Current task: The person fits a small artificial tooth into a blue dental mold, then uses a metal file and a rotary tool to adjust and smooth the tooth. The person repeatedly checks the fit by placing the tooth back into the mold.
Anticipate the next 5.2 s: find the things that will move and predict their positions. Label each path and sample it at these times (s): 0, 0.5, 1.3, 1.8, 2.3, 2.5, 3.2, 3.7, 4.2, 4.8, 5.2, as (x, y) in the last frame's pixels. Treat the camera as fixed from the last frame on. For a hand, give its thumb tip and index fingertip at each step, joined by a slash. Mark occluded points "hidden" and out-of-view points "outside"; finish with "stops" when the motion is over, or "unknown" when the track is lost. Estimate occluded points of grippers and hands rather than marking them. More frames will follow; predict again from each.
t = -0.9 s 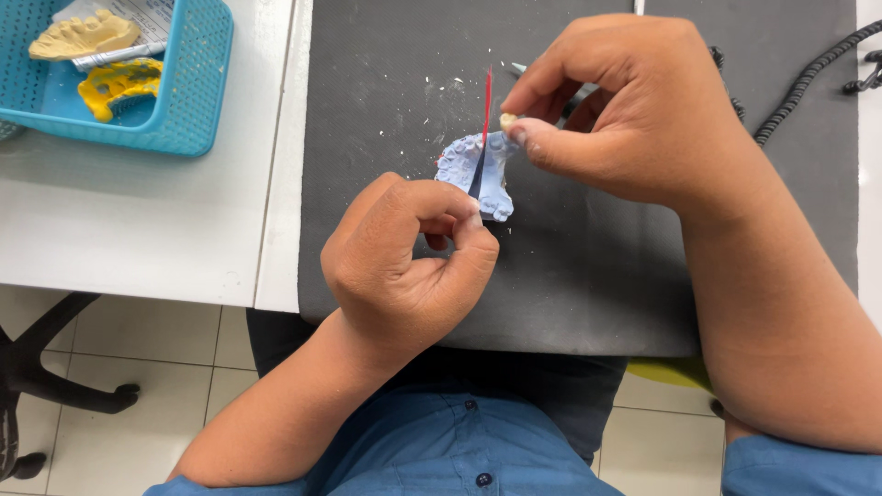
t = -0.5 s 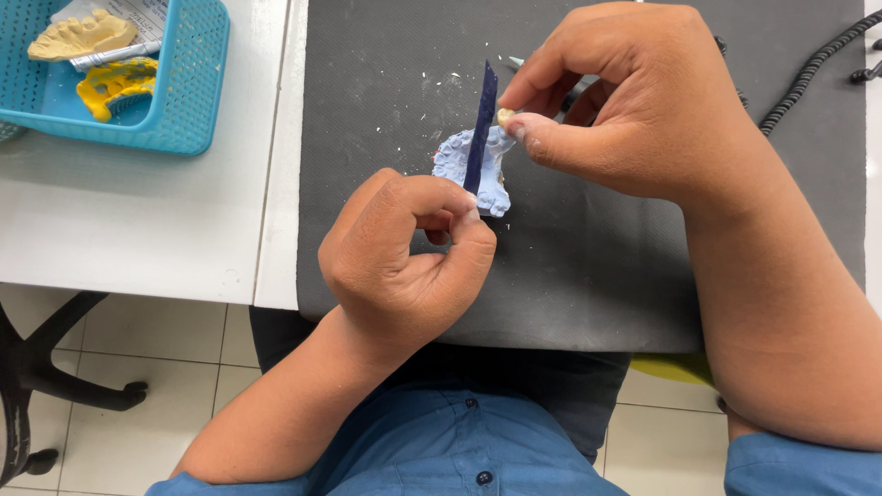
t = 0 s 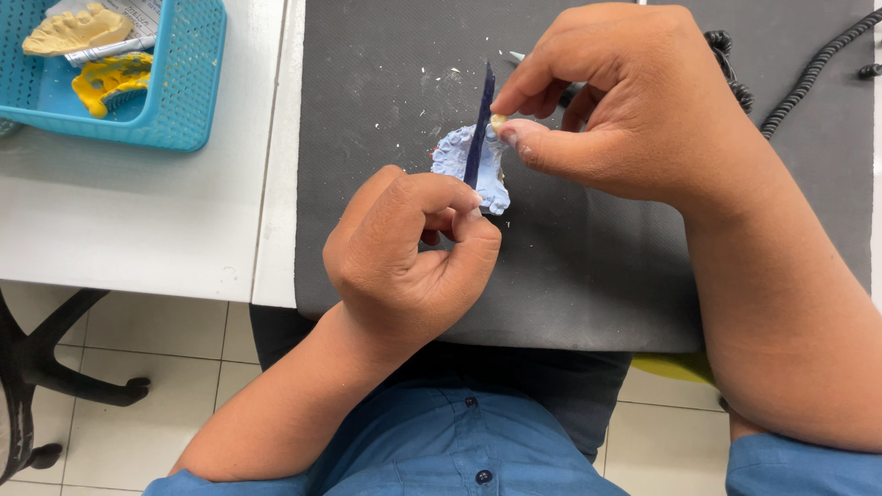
small cream artificial tooth: (498, 123) (487, 130) (494, 136) hidden hidden hidden (500, 136) (495, 132) (498, 124) (533, 158) (559, 156)
blue and red articulating paper strip: (481, 130) (472, 134) (471, 145) (470, 146) (470, 160) (471, 159) (400, 109) (406, 81) (448, 92) stops
left hand: (466, 198)/(465, 203) (465, 197)/(467, 199) (471, 194)/(475, 195) (475, 202)/(475, 202) (478, 210)/(466, 227) (479, 210)/(460, 231) (372, 137)/(341, 146) (371, 119)/(345, 133) (398, 89)/(396, 70) (492, 261)/(506, 160) (509, 252)/(506, 164)
right hand: (500, 129)/(508, 100) (496, 133)/(494, 106) (493, 117)/(492, 107) (491, 119)/(504, 90) (489, 120)/(511, 149) (488, 120)/(509, 147) (508, 118)/(519, 78) (503, 116)/(511, 88) (503, 109)/(505, 86) (545, 173)/(539, 147) (572, 167)/(557, 149)

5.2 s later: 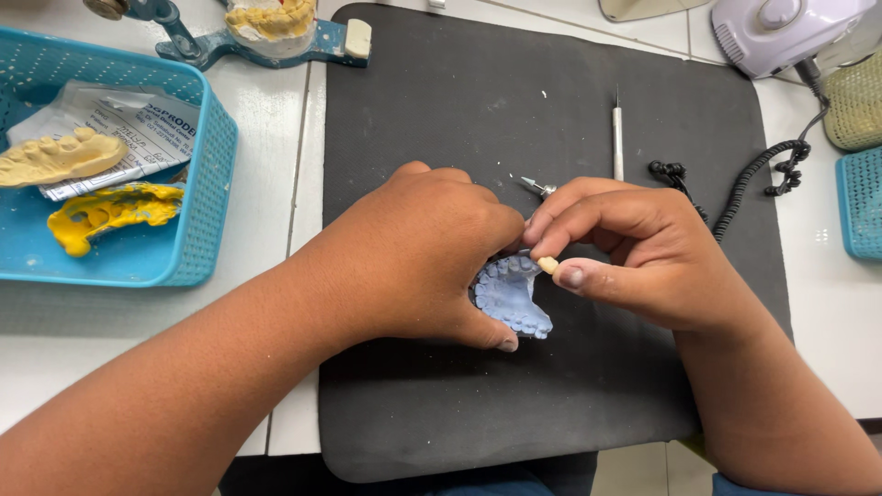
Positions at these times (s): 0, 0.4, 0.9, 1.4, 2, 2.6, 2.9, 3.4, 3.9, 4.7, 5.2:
small cream artificial tooth: (547, 265) (562, 274) (566, 265) (552, 265) (541, 254) (548, 274) (537, 262) (528, 268) (530, 275) stops
black rotary handpiece with coiled cord: (550, 193) (550, 193) (550, 190) (550, 187) (595, 221) (611, 154) (612, 259) (596, 259) (589, 263) (581, 264) (578, 266)
left hand: (508, 354)/(496, 267) (505, 356)/(497, 267) (556, 298)/(574, 240) (548, 287)/(563, 253) (532, 270)/(537, 238) (540, 299)/(546, 258) (529, 287)/(530, 246) (522, 292)/(524, 251) (527, 298)/(528, 257) stops
right hand: (560, 276)/(545, 259) (581, 278)/(556, 270) (588, 262)/(563, 265) (552, 261)/(532, 257) (555, 227)/(555, 205) (611, 181)/(602, 161) (532, 312)/(610, 252) (511, 304)/(605, 259) (511, 305)/(602, 261) (507, 307)/(601, 273) (506, 309)/(601, 275)

